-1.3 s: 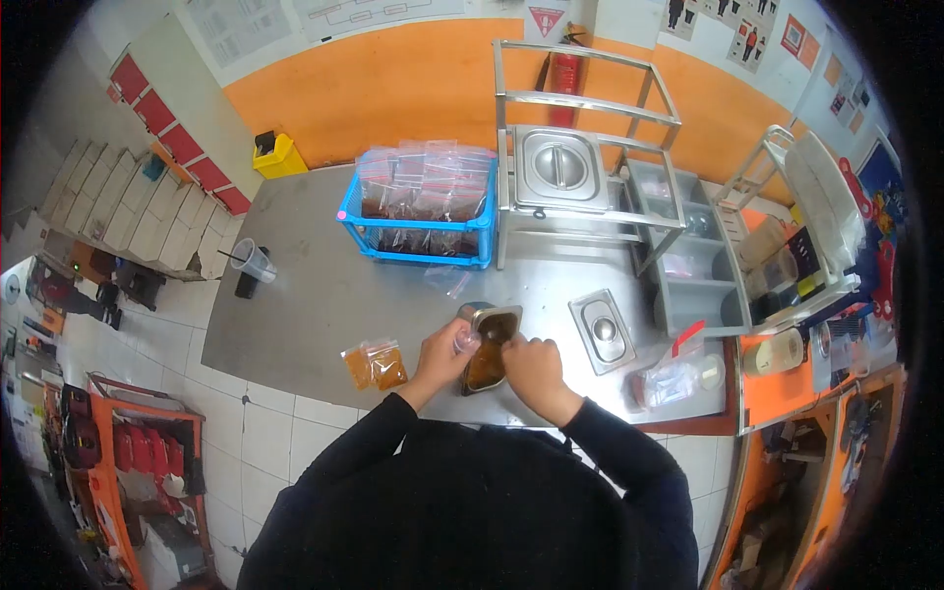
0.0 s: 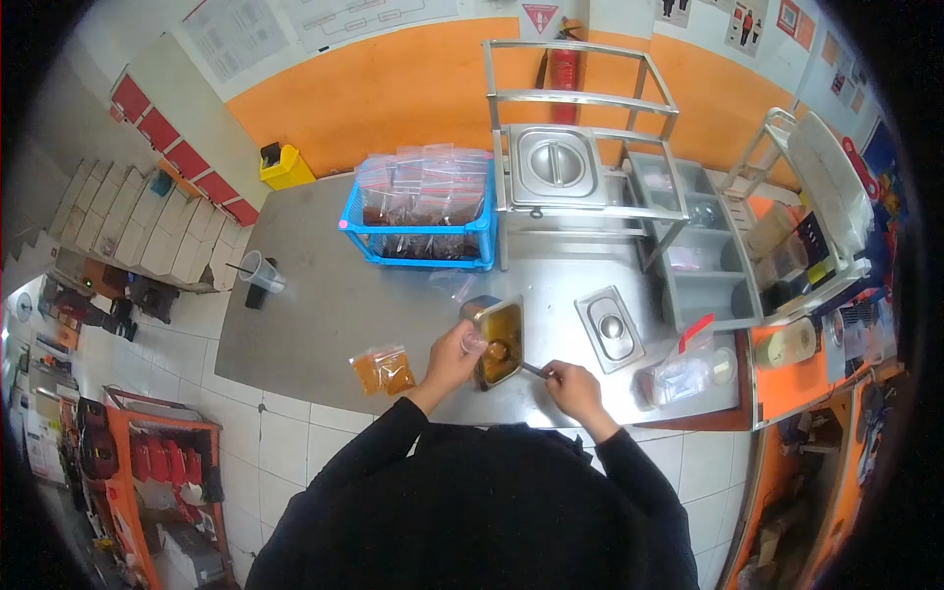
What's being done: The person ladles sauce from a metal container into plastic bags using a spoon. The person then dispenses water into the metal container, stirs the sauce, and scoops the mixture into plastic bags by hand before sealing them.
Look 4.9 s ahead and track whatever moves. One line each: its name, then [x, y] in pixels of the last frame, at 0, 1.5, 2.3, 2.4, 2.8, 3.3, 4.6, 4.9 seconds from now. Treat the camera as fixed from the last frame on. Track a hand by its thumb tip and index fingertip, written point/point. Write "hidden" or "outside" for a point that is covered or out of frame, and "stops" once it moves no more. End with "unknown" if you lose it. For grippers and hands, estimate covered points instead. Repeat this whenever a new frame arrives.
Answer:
rectangular steel sauce pan: [497, 342] [511, 340] [494, 359] [500, 364] [542, 450] [611, 537] [805, 497] [866, 453]
small metal ladle: [515, 361] [501, 359] [508, 364] [514, 369] [539, 450] [600, 524] [797, 473] [860, 437]
small clear zip bag with sauce: [472, 345] [487, 343] [455, 362] [458, 365] [503, 437] [591, 503] [775, 477] [857, 431]
left hand: [485, 344]/[474, 334] [501, 342]/[491, 331] [474, 362]/[460, 358] [477, 367]/[463, 361] [522, 440]/[525, 421] [600, 519]/[613, 498] [786, 479]/[789, 460] [859, 437]/[862, 428]
right hand: [552, 378]/[548, 372] [522, 380]/[523, 376] [552, 400]/[547, 387] [558, 408]/[553, 395] [580, 500]/[574, 491] [634, 564]/[636, 556] [814, 533]/[819, 533] unknown

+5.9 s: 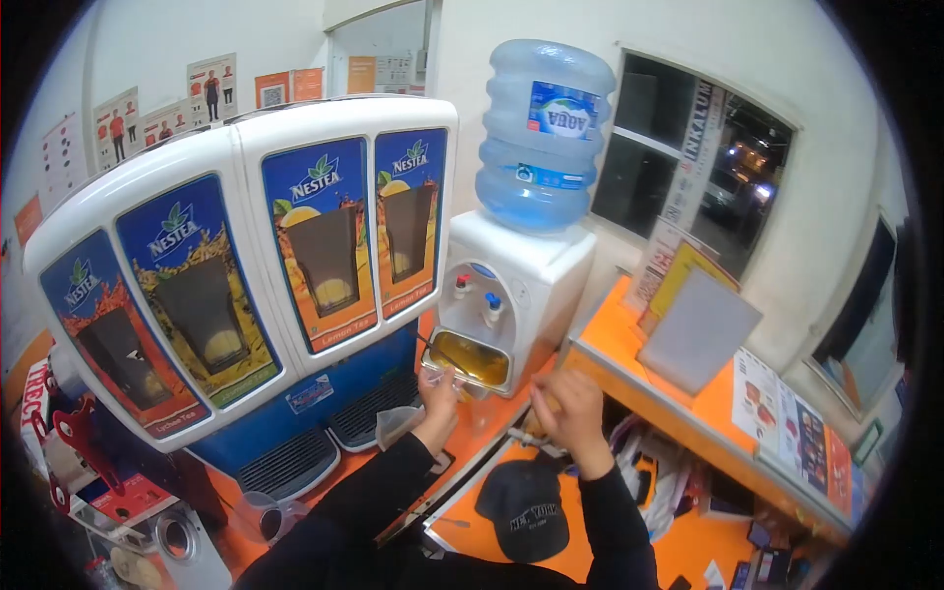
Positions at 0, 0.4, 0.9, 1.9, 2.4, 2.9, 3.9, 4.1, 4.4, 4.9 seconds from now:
rectangular steel sauce pan: [468, 361] [452, 345] [459, 326] [458, 318] [458, 318] [463, 334] [349, 576] outside hidden hidden
small metal ladle: [440, 351] [430, 349] [438, 336] [438, 331] [437, 330] [433, 340] outside outside hidden hidden
small clear zip bag with sauce: [438, 381] [438, 369] [463, 353] [455, 343] [454, 344] [453, 362] outside outside hidden hidden
left hand: [452, 367]/[439, 360] [448, 356]/[430, 353] [465, 339]/[449, 340] [459, 327]/[450, 330] [458, 326]/[449, 331] [461, 347]/[446, 346] outside/[307, 575] outside unknown
right hand: [537, 390]/[540, 385] [495, 298]/[497, 286] [469, 280]/[473, 239] [467, 270]/[475, 237] [466, 274]/[476, 237] [470, 279]/[479, 248] [372, 583]/[356, 570] outside unknown

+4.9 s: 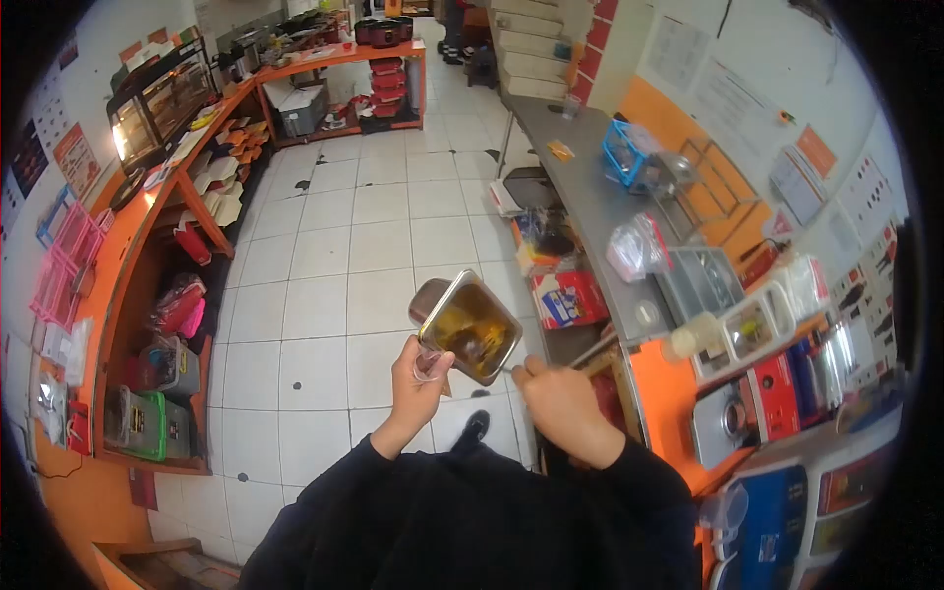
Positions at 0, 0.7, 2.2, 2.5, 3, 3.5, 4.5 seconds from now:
rectangular steel sauce pan: [468, 326] [516, 190] [574, 123] [580, 131] [582, 159] stops
small metal ladle: [488, 358] [531, 208] [580, 113] [582, 120] [592, 148] [585, 158] [590, 156]
small clear zip bag with sauce: [431, 366] [490, 208] [556, 115] [565, 120] [578, 149] [587, 150] [587, 153]
left hand: [450, 356]/[442, 346] [503, 201]/[495, 200] [564, 117]/[566, 116] [573, 123]/[574, 123] [582, 151]/[587, 154] stops
right hand: [531, 389]/[530, 382] [562, 219]/[558, 217] [585, 122]/[586, 122] [588, 126]/[589, 128] [588, 153]/[589, 155] [578, 161]/[581, 163] [581, 158]/[585, 160]

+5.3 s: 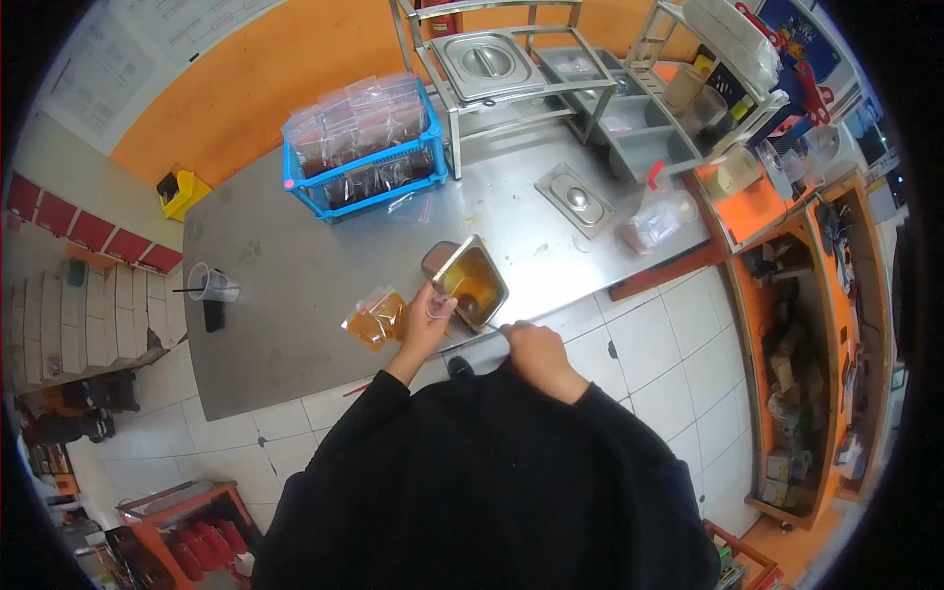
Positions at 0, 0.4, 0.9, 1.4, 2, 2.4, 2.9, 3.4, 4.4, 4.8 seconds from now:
rectangular steel sauce pan: [468, 282] [461, 293] [450, 292] [446, 289] [457, 276] [456, 275] [458, 268] [469, 265] stops
small metal ladle: [481, 317] [474, 320] [470, 319] [467, 310] [477, 299] [471, 299] [477, 282] [482, 277] [497, 287] [499, 288]
small clear zip bag with sauce: [440, 310] [423, 319] [409, 315] [406, 314] [420, 296] [419, 294] [421, 279] [438, 271] [447, 273] [446, 274]
left hand: [455, 299]/[445, 293] [437, 310]/[432, 299] [423, 305]/[414, 289] [420, 304]/[413, 292] [434, 289]/[427, 270] [433, 286]/[426, 281] [437, 273]/[430, 262] [449, 270]/[439, 258] stops
right hand: [515, 343]/[512, 336] [503, 342]/[500, 340] [502, 335]/[498, 333] [495, 326]/[492, 325] [502, 303]/[502, 301] [508, 314]/[500, 316] [519, 310]/[509, 293] [513, 293]/[514, 288] [533, 308]/[530, 298] [536, 305]/[530, 298]

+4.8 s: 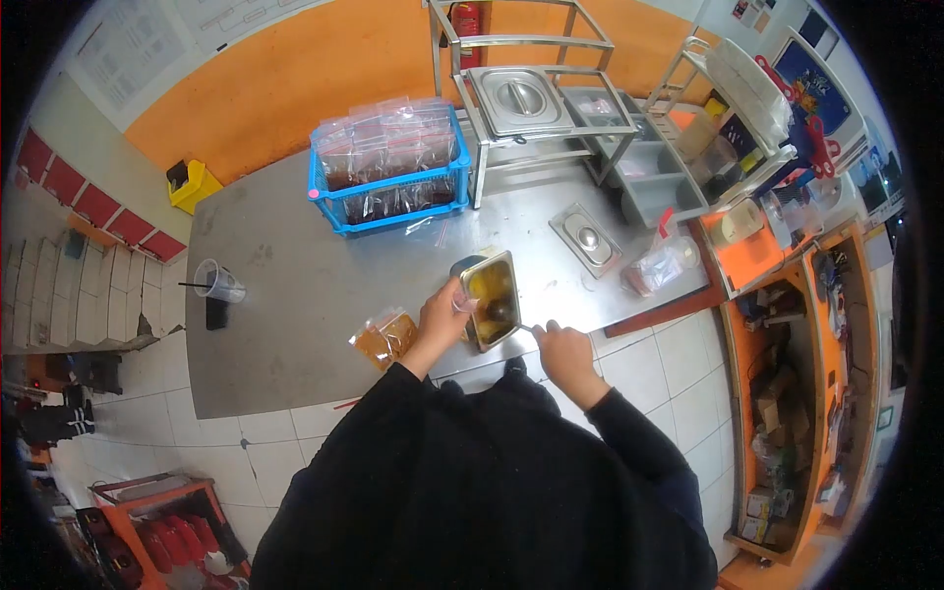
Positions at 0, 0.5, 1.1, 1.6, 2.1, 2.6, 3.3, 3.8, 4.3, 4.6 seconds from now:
rectangular steel sauce pan: [490, 299] [486, 302] [478, 301] [479, 304] [476, 302] [469, 302] [465, 305] [471, 313] stops
small metal ladle: [512, 320] [502, 323] [486, 318] [490, 308] [488, 308] [484, 310] [480, 310] [472, 316] [473, 305] [482, 305]
small clear zip bag with sauce: [463, 302] [454, 306] [438, 303] [439, 306] [437, 303] [428, 296] [417, 310] [429, 310] stops
left hand: [473, 301]/[461, 292] [466, 307]/[458, 292] [452, 303]/[446, 286] [454, 305]/[450, 289] [451, 302]/[446, 289] [444, 295]/[440, 287] [430, 296]/[430, 297] [445, 305]/[443, 294] stops
right hand: [546, 339]/[541, 332] [526, 334]/[526, 334] [520, 341]/[511, 340] [536, 338]/[528, 329] [523, 329]/[520, 323] [512, 333]/[513, 330] [530, 327]/[526, 326] [501, 337]/[501, 335] [488, 320]/[492, 321] [500, 320]/[504, 322]

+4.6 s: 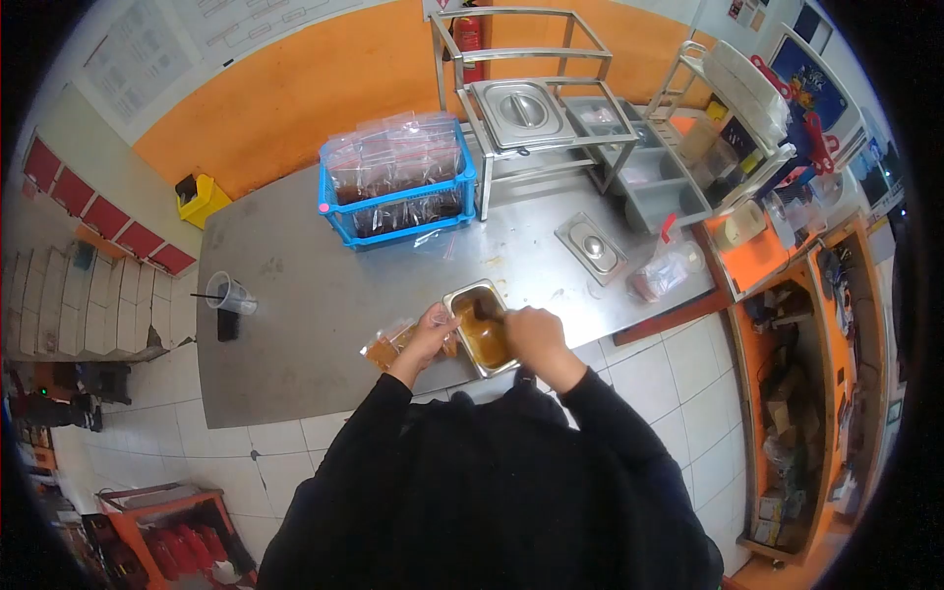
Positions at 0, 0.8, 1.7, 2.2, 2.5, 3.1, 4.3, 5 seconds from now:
rectangular steel sauce pan: [482, 327] [480, 328] [504, 328] [494, 325] [471, 319] [463, 322] stops
small metal ladle: [490, 314] [474, 321] [513, 343] [498, 347] [493, 330] [482, 304] [469, 313] [493, 318]
small clear zip bag with sauce: [443, 323] [440, 323] [474, 332] [457, 319] [427, 313] [417, 316] [439, 314] [440, 312]
left hand: [460, 319]/[457, 310] [458, 320]/[457, 311] [490, 332]/[478, 322] [475, 321]/[471, 309] [442, 312]/[440, 303] [436, 314]/[413, 297] [464, 313]/[432, 282] [458, 312]/[438, 293]
right hand: [508, 328]/[511, 330] [496, 333]/[500, 333] [542, 354]/[545, 355] [536, 358]/[529, 363] [536, 349]/[528, 354] [523, 333]/[526, 335] [528, 338]/[531, 335] [527, 341]/[534, 341]

